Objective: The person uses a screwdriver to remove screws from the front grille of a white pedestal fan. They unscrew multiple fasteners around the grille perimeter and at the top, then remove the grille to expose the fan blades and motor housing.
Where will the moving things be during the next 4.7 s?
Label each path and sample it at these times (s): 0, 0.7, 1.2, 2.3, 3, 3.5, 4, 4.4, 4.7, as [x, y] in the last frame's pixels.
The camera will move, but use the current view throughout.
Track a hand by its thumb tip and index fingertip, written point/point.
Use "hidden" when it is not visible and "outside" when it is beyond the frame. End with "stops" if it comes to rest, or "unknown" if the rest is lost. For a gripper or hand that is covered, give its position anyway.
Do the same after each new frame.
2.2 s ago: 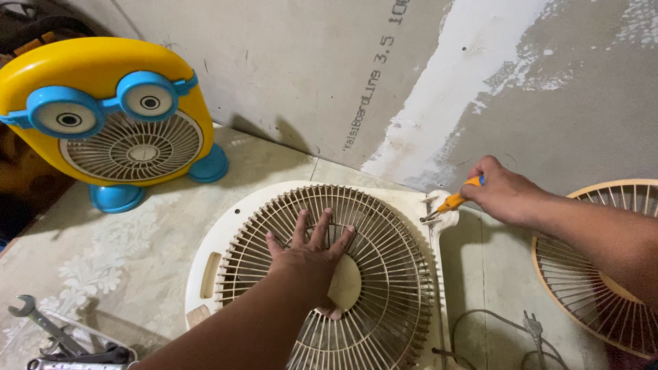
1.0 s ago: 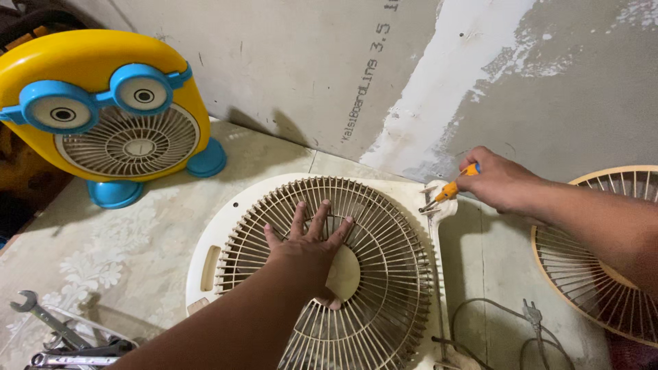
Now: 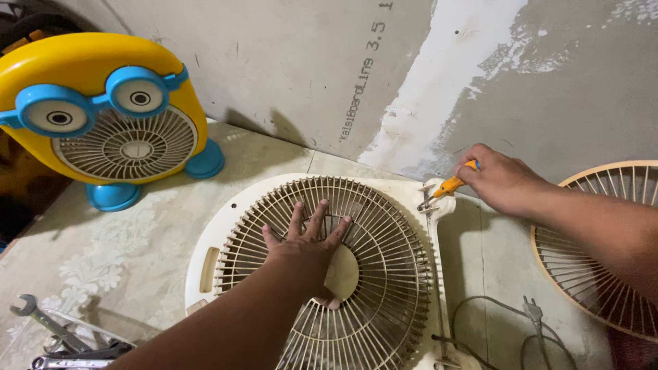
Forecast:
orange-handled screwdriver: [449, 186] [479, 205] [486, 303] outside outside [500, 269] [485, 249] [473, 242] [466, 237]
left hand: [336, 316]/[348, 218] [336, 311]/[347, 216] [329, 315]/[359, 240] [350, 286]/[344, 255] [371, 281]/[340, 256] [378, 277]/[365, 214] [388, 283]/[357, 201] [385, 284]/[353, 207] [386, 284]/[353, 208]
right hand: [457, 173]/[466, 167] [489, 165]/[496, 164] [482, 249]/[486, 235] [533, 345]/[521, 332] [474, 290]/[472, 283] [444, 210]/[445, 207] [427, 195]/[436, 198] [435, 194]/[433, 196] [424, 189]/[428, 186]

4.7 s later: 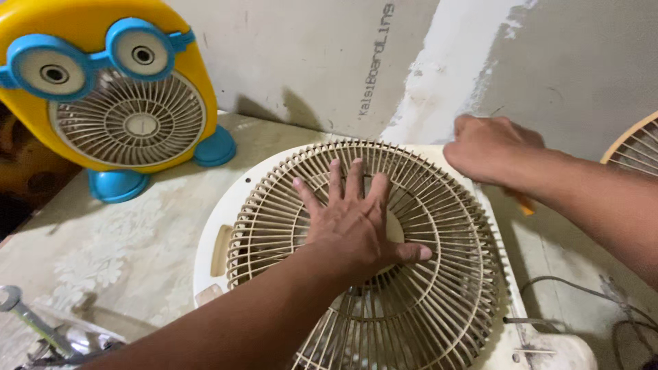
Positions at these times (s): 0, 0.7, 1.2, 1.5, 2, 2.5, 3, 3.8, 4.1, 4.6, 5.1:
orange-handled screwdriver: [523, 205] [412, 184] [414, 185] [415, 182] [418, 184] [417, 188] [417, 189] [416, 190] [417, 190] [416, 191] [405, 212]
left hand: [431, 261]/[380, 177] [415, 215]/[379, 193] [406, 210]/[376, 206] [406, 207]/[377, 206] [405, 209]/[379, 202] [405, 212]/[378, 209] [403, 213]/[378, 210] [403, 214]/[377, 210] [403, 213]/[377, 211] [403, 215]/[379, 204] [395, 240]/[368, 230]
right hand: [463, 152]/[467, 151] [407, 153]/[413, 160] [455, 160]/[467, 172] [457, 170]/[473, 172] [458, 169]/[471, 170] [464, 172]/[466, 166] [463, 169]/[466, 176] [459, 172]/[464, 169] [460, 166]/[461, 168] [452, 141]/[460, 140] [449, 217]/[454, 218]

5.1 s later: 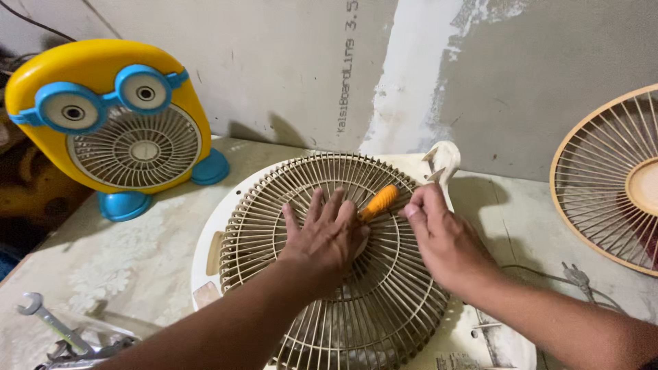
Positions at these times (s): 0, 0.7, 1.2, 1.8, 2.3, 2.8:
orange-handled screwdriver: [376, 205] [366, 215] [363, 225] [360, 229] [355, 237] [385, 237]
left hand: [368, 227]/[349, 223] [361, 241]/[343, 253] [358, 255]/[338, 265] [353, 258]/[331, 263] [344, 265]/[329, 268] [371, 269]/[349, 275]
right hand: [412, 206]/[418, 207] [404, 232]/[413, 231] [405, 243]/[415, 248] [404, 259]/[416, 258] [411, 273]/[420, 272] [466, 276]/[472, 277]

